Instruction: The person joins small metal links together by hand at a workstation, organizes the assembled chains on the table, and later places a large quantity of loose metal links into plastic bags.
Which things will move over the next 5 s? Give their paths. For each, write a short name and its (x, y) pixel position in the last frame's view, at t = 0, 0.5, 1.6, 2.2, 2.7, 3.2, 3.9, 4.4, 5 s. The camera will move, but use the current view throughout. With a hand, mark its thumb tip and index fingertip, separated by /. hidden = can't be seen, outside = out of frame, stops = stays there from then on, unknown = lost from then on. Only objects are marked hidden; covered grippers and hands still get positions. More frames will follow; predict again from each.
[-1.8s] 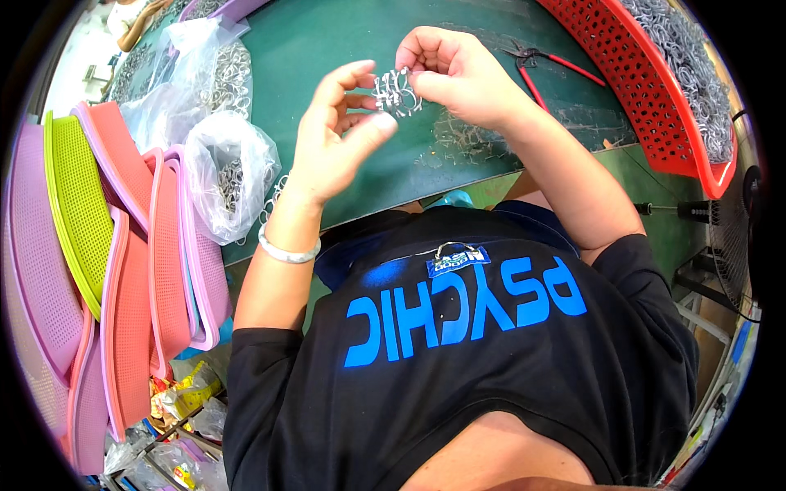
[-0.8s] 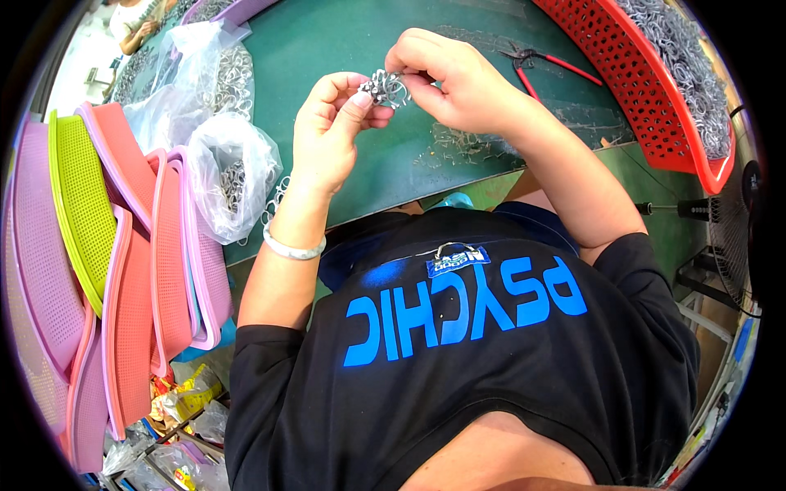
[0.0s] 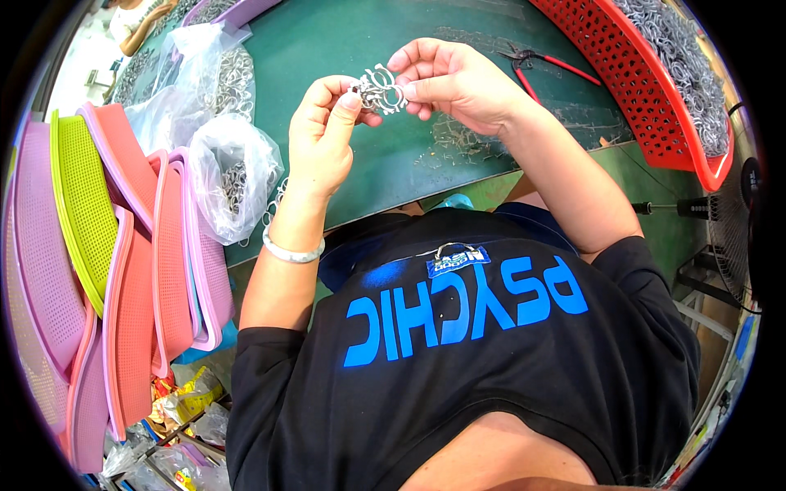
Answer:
tangled cluster of silver metal links: (379, 90) (378, 87) (367, 68) (365, 65) (358, 74) (356, 73) (354, 33) (369, 82) (348, 72)
left hand: (354, 91)/(363, 88) (364, 99)/(365, 83) (379, 106)/(354, 62) (359, 89)/(332, 62) (349, 80)/(360, 69) (326, 77)/(351, 80) (319, 82)/(326, 80) (334, 87)/(336, 80) (337, 86)/(344, 85)
right hand: (405, 88)/(393, 73) (403, 78)/(397, 64) (396, 67)/(392, 56) (392, 74)/(385, 70) (383, 58)/(376, 50) (381, 66)/(371, 60) (384, 38)/(388, 35) (383, 51)/(383, 46) (361, 56)/(360, 63)

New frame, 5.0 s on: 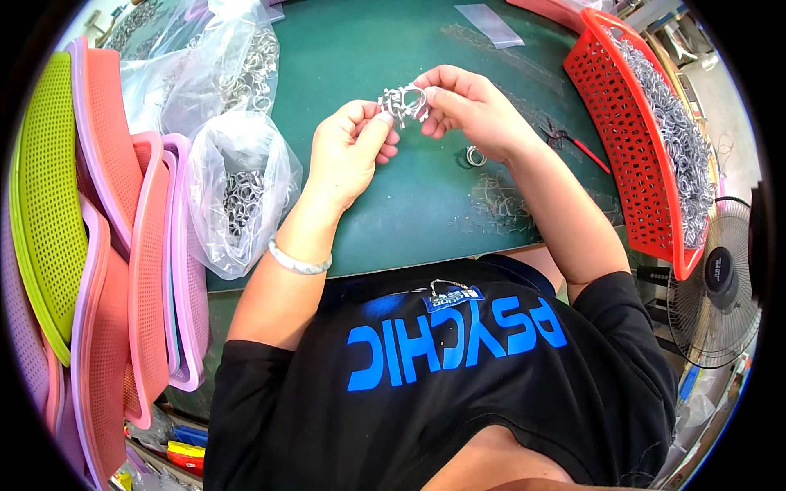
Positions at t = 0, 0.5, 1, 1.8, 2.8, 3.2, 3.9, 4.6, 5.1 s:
tangled cluster of silver metal links: (403, 104) (404, 113) (406, 116) (405, 121) (407, 119) (410, 116) (422, 128) (397, 106) (396, 109)
left hand: (387, 116)/(392, 116) (383, 119)/(384, 124) (402, 126)/(403, 102) (402, 124)/(403, 106) (406, 135)/(401, 103) (397, 124)/(394, 101) (407, 134)/(401, 128) (380, 109)/(381, 108) (376, 107)/(376, 108)
right hand: (426, 93)/(417, 98) (426, 104)/(422, 101) (424, 102)/(419, 96) (427, 110)/(414, 101) (429, 110)/(419, 99) (434, 108)/(420, 100) (435, 119)/(424, 113) (429, 100)/(419, 89) (425, 126)/(414, 105)

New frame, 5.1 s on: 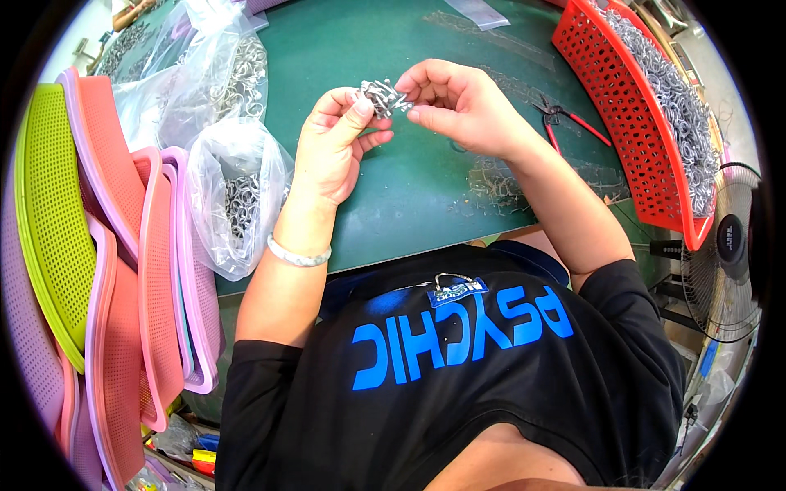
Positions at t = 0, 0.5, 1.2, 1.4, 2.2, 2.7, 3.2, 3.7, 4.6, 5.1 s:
tangled cluster of silver metal links: (382, 99) (382, 101) (384, 101) (386, 100) (408, 112) (407, 115) (412, 118) (409, 122) (411, 115) (415, 112)
left hand: (362, 100)/(363, 101) (363, 102)/(363, 101) (365, 103)/(364, 102) (366, 105)/(365, 103) (397, 129)/(387, 120) (395, 131)/(384, 122) (401, 137)/(391, 127) (394, 125)/(388, 120) (395, 125)/(392, 116) (401, 132)/(397, 123)
right hand: (413, 113)/(400, 93) (409, 106)/(400, 95) (411, 107)/(401, 96) (416, 104)/(407, 94) (421, 101)/(419, 94) (428, 108)/(428, 102) (442, 111)/(441, 102) (434, 109)/(436, 92) (430, 114)/(425, 96) (438, 115)/(430, 91)

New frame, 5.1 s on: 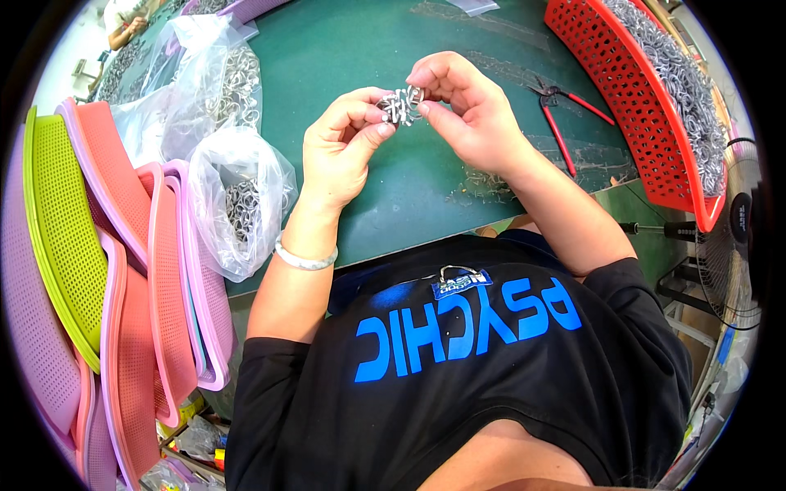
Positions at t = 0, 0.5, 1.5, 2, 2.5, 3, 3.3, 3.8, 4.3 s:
tangled cluster of silver metal links: (402, 106) (401, 107) (398, 113) (394, 111) (400, 115) (400, 118) (396, 113) (395, 109) (386, 106)
left hand: (390, 127)/(384, 118) (389, 129)/(375, 104) (399, 133)/(372, 95) (399, 129)/(377, 92) (396, 129)/(376, 91) (388, 122)/(382, 106) (383, 119)/(378, 105) (382, 117)/(379, 101) (365, 109)/(375, 95)
right hand: (426, 107)/(413, 83) (430, 105)/(424, 88) (422, 114)/(411, 86) (416, 109)/(404, 102) (412, 112)/(401, 109) (414, 115)/(402, 114) (419, 113)/(408, 108) (424, 111)/(415, 101) (424, 110)/(411, 88)

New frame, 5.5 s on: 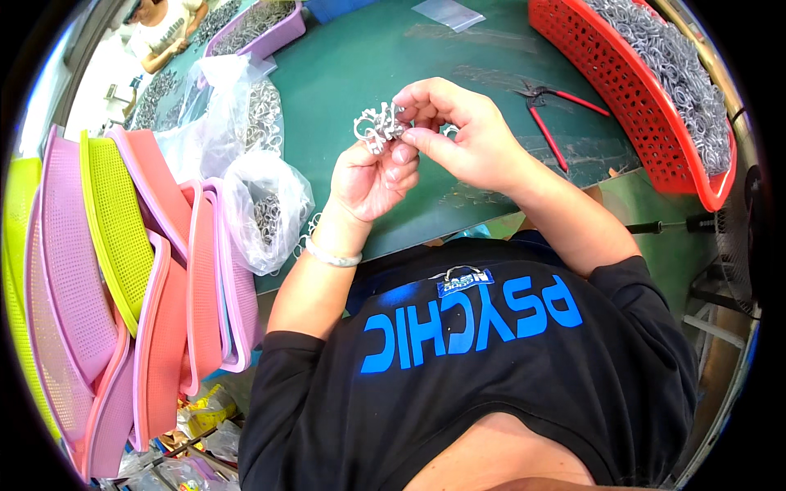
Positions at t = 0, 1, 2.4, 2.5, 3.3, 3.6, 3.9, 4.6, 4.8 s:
tangled cluster of silver metal links: (379, 126) (505, 103) hidden hidden hidden hidden hidden hidden hidden
small interlocked pair of silver rings: (450, 129) hidden (488, 123) (483, 126) (511, 137) (511, 136) (496, 128) hidden hidden
left hand: (377, 134)/(404, 125) (484, 123)/(509, 135) (486, 141)/(482, 113) (487, 143)/(482, 114) (503, 153)/(502, 115) (500, 152)/(503, 120) (498, 142)/(488, 114) (279, 22)/(274, 29) (308, 41)/(301, 41)
right hand: (411, 131)/(403, 107) (536, 122)/(545, 91) (697, 154)/(705, 137) (676, 150)/(683, 132) (527, 153)/(522, 139) (525, 151)/(523, 139) (526, 151)/(522, 137) (571, 163)/(568, 152) (557, 161)/(558, 142)

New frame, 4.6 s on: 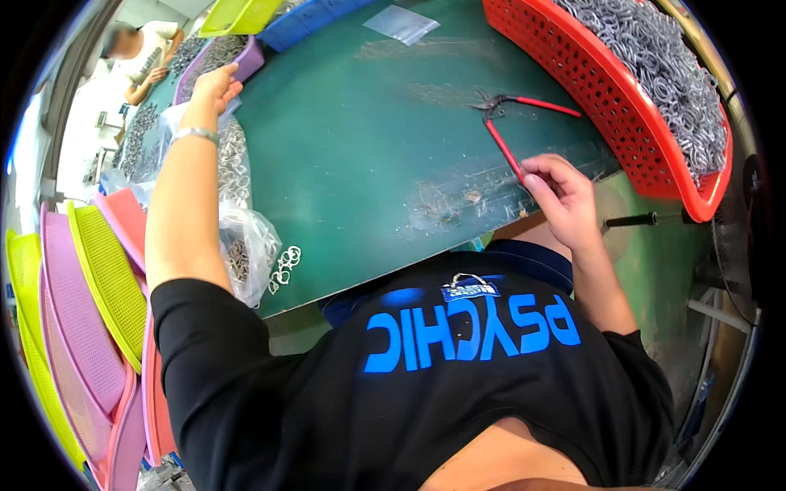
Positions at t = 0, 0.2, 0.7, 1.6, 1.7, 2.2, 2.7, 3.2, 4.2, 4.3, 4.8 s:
handful of loose silver rings: (284, 266) (284, 266) (284, 266) (285, 271) (284, 272) (283, 277) (280, 289) (273, 304) (309, 330) (312, 331) (223, 355)
left hand: (234, 61)/(232, 67) (258, 81)/(254, 80) (256, 203)/(260, 182) (290, 287)/(283, 283) (290, 288)/(282, 283) (288, 296)/(284, 295) (282, 303)/(268, 295) (286, 305)/(287, 295) (292, 306)/(301, 302) (299, 317)/(308, 315) (212, 355)/(215, 350)
right hand: (531, 179)/(526, 167) (516, 178)/(515, 156) (522, 151)/(512, 133) (304, 255)/(293, 246) (305, 251)/(295, 244) (303, 256)/(287, 246) (306, 282)/(284, 263) (303, 309)/(277, 294) (316, 341)/(298, 344) (311, 332)/(293, 335) (327, 267)/(304, 272)

